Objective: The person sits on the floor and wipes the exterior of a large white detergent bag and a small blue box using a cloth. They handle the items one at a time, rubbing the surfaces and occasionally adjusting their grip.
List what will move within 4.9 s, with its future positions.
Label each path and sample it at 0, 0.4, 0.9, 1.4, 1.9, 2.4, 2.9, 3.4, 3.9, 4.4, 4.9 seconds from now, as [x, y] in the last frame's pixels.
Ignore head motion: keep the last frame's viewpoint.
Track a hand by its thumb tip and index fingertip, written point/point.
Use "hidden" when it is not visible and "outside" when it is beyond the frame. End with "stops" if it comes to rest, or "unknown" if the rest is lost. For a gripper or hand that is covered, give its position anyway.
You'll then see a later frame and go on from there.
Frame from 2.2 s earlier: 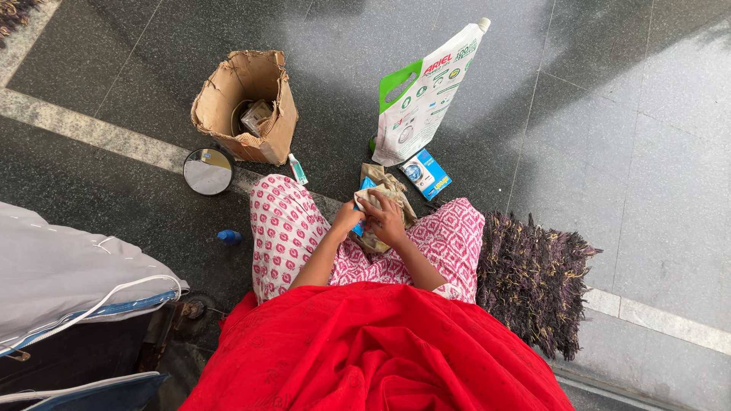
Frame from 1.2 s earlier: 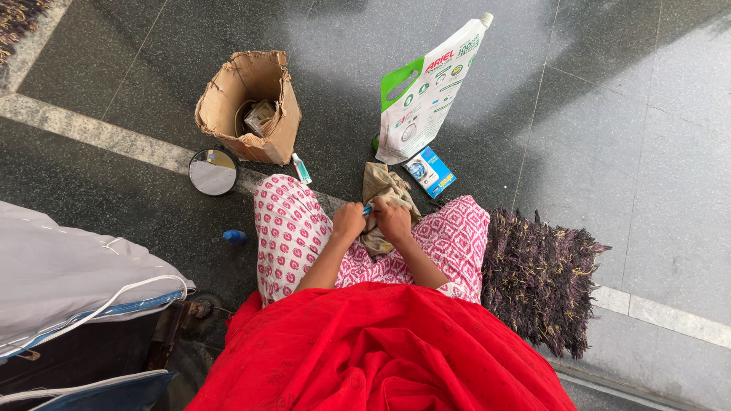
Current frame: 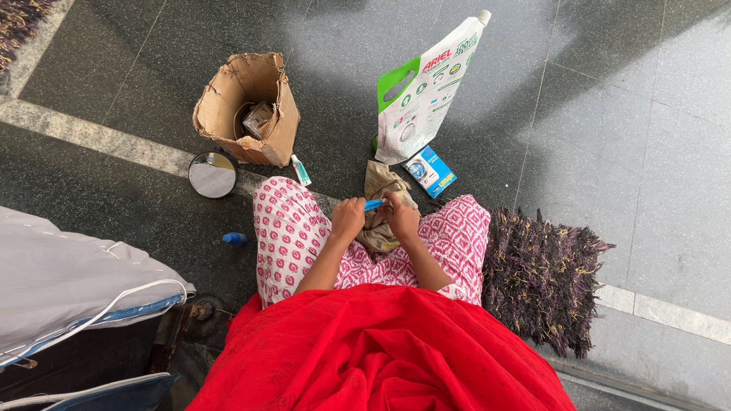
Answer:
blue plastic sachets: [370, 205] [370, 210] [366, 192] [351, 171] [415, 190] [406, 193] [381, 196] [383, 193] [368, 205] [393, 197] [396, 199]
beige cloth: [385, 205] [388, 203] [386, 204] [383, 205] [383, 206] [365, 187] [375, 199] [379, 207] [380, 199] [374, 207] [373, 198]
left hand: [361, 206]/[360, 207] [362, 211]/[362, 209] [361, 199]/[356, 191] [359, 194]/[348, 178] [388, 218]/[372, 191] [364, 188]/[362, 184] [378, 198]/[365, 179] [372, 192]/[380, 198] [365, 191]/[361, 185] [357, 188]/[353, 185] [394, 221]/[392, 194]
right hand: [383, 207]/[386, 193] [376, 212]/[375, 201] [385, 202]/[384, 184] [380, 198]/[371, 193] [409, 190]/[404, 185] [393, 195]/[393, 191] [378, 217]/[375, 213] [381, 202]/[380, 198] [373, 218]/[379, 205] [414, 189]/[414, 191] [392, 196]/[385, 194]

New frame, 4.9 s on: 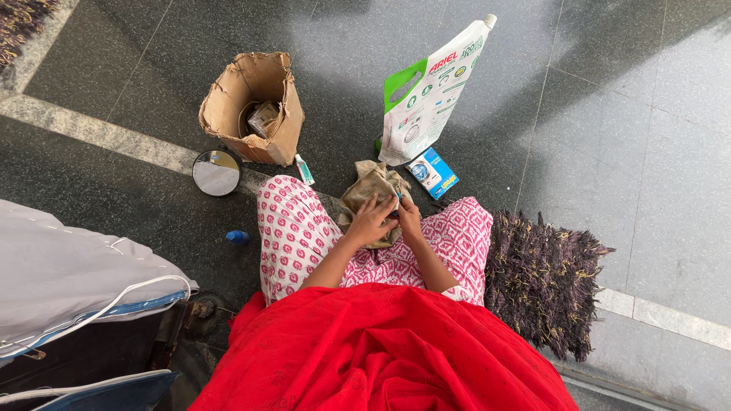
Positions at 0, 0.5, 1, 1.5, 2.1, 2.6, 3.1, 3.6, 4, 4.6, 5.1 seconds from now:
blue plastic sachets: [397, 200] [372, 201] [352, 187] [346, 189] [358, 193] [356, 189] [356, 184] [369, 194] [370, 203] [377, 198] [367, 211]
left hand: [396, 222]/[394, 195] [365, 202]/[366, 188] [360, 202]/[365, 192] [342, 192]/[329, 179] [354, 197]/[349, 188] [342, 187]/[339, 188] [353, 191]/[360, 191] [364, 198]/[371, 196] [378, 206]/[376, 199] [373, 200]/[377, 195] [367, 200]/[372, 205]
right hand: [393, 196]/[387, 194] [385, 208]/[379, 200] [401, 205]/[396, 204] [401, 202]/[399, 202] [389, 205]/[389, 196] [400, 196]/[393, 190] [366, 211]/[360, 197] [375, 205]/[375, 196] [379, 210]/[383, 193] [386, 209]/[386, 193] [383, 210]/[376, 196]

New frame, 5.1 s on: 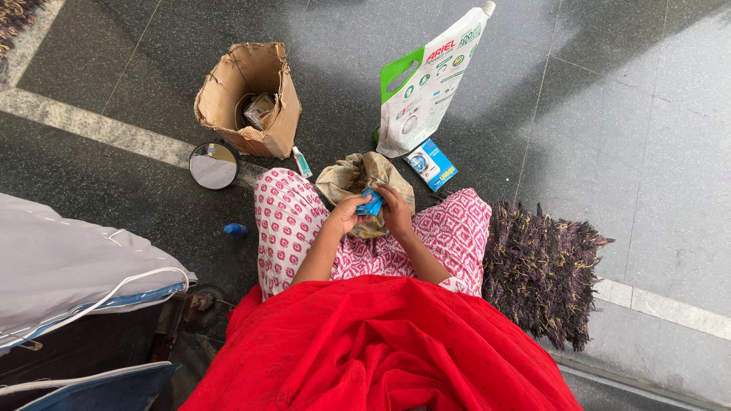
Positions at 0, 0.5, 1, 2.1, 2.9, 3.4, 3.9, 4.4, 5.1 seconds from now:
blue plastic sachets: [369, 203] [388, 191] [371, 202] [372, 199] [371, 203] [373, 206] [380, 200] [378, 209] [387, 202]
left hand: [369, 192]/[374, 197] [358, 188]/[369, 191] [369, 192]/[373, 196] [371, 204]/[371, 186] [373, 205]/[377, 195] [373, 209]/[377, 197] [380, 205]/[385, 192] stops
right hand: [385, 202]/[378, 187] [400, 195]/[396, 183] [391, 200]/[380, 188] [385, 200]/[383, 192] [376, 205]/[374, 197] [384, 198]/[383, 192] [406, 192]/[406, 186] [391, 193]/[390, 190] [389, 194]/[392, 194]

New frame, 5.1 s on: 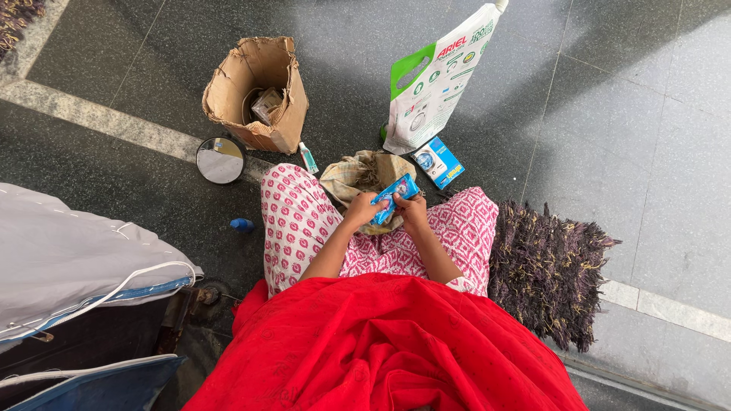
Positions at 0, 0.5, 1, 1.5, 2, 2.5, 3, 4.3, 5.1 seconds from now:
blue plastic sachets: [393, 199] [374, 191] [389, 204] [375, 187] [393, 199] [395, 188] [373, 192] [376, 161] [377, 189]
left hand: [386, 202]/[382, 204] [373, 195]/[371, 193] [387, 205]/[385, 204] [374, 191]/[372, 190] [391, 201]/[391, 199] [377, 183]/[371, 183] [377, 193]/[379, 190] [367, 197]/[372, 178] [375, 192]/[379, 181]
right hand: [395, 191]/[397, 191] [399, 191]/[399, 186] [407, 190]/[411, 184] [386, 195]/[385, 191] [413, 180]/[412, 180] [393, 189]/[394, 185] [385, 203]/[381, 194] [374, 204]/[369, 191] [378, 205]/[385, 186]

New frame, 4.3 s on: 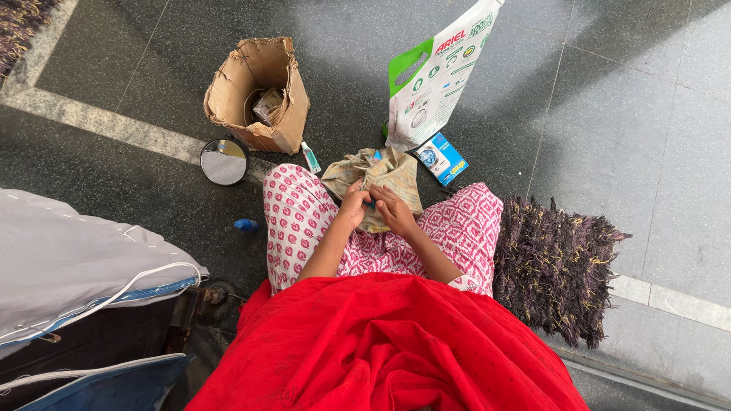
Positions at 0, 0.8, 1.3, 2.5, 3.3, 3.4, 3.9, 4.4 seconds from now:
blue plastic sachets: [377, 158] [378, 186] [377, 182] [383, 169] [379, 194] [383, 194] [386, 166] [369, 173]
left hand: [369, 195]/[374, 175] [376, 189]/[381, 178] [375, 184]/[377, 178] [377, 185]/[379, 180] [385, 191]/[386, 189] [387, 193]/[388, 191] [378, 185]/[380, 176] [372, 193]/[376, 177]
right hand: [376, 202]/[370, 188] [381, 202]/[387, 183] [412, 182]/[416, 176] [408, 187]/[411, 181] [392, 201]/[389, 179] [396, 198]/[394, 179] [403, 188]/[406, 182] [381, 207]/[378, 188]

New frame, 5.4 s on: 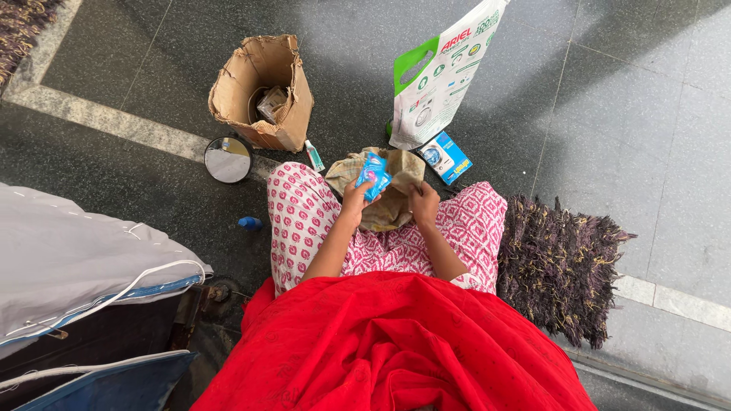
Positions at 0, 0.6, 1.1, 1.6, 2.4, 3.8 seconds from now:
blue plastic sachets: [373, 176] hidden hidden [385, 183] [385, 193] [367, 177]
right hand: [410, 186]/[411, 185] [384, 202]/[385, 188] [388, 197]/[395, 185] [401, 189]/[407, 182] [389, 196]/[393, 190] [400, 182]/[398, 186]

